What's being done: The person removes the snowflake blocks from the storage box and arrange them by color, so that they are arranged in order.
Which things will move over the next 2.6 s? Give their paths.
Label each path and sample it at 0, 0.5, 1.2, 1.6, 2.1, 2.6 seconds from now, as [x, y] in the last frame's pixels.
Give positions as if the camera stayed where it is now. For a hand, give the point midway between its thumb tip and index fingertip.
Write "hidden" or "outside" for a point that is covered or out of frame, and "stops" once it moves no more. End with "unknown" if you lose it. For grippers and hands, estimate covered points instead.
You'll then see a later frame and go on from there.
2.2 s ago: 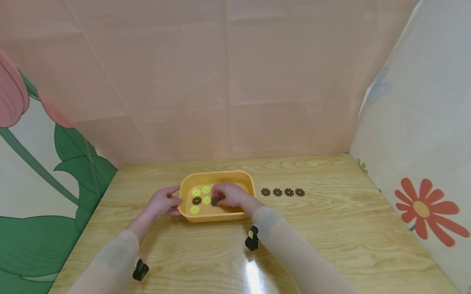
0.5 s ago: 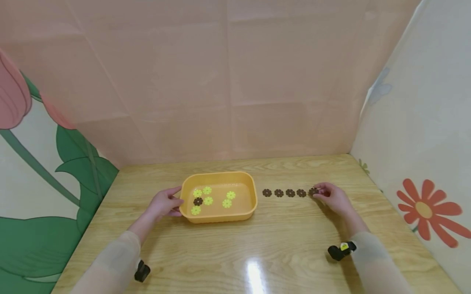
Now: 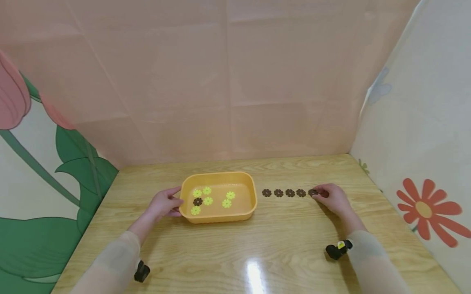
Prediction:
right hand: [322, 192] [324, 189] [304, 181] [275, 184] [243, 190] [215, 195]

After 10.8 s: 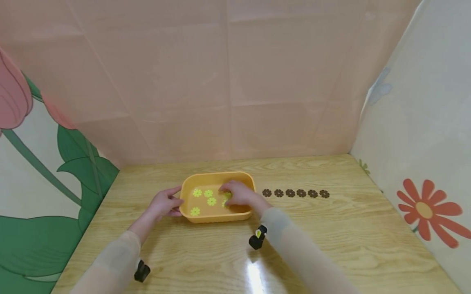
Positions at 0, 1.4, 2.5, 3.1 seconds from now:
right hand: [231, 198] [229, 198] [229, 196] [233, 189]

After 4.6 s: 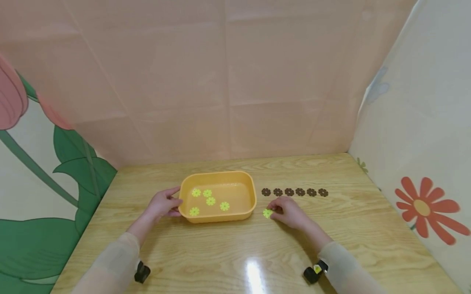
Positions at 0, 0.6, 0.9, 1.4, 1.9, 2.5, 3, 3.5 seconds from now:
right hand: [278, 213] [280, 212] [281, 209] [255, 193] [232, 199] [231, 207] stops

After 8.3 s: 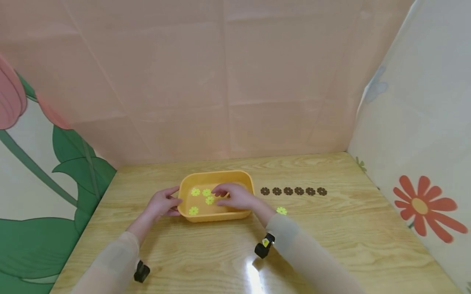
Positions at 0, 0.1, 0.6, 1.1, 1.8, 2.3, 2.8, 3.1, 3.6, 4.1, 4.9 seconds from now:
yellow snowflake block: [210, 200] [210, 200] [210, 200] [210, 201] [212, 203] [213, 205] [213, 202] [214, 199] [238, 185] [284, 195] [294, 210]
right hand: [223, 198] [221, 199] [217, 198] [218, 202] [219, 206] [221, 207] [220, 204] [221, 200] [246, 186] [292, 195] [301, 211]

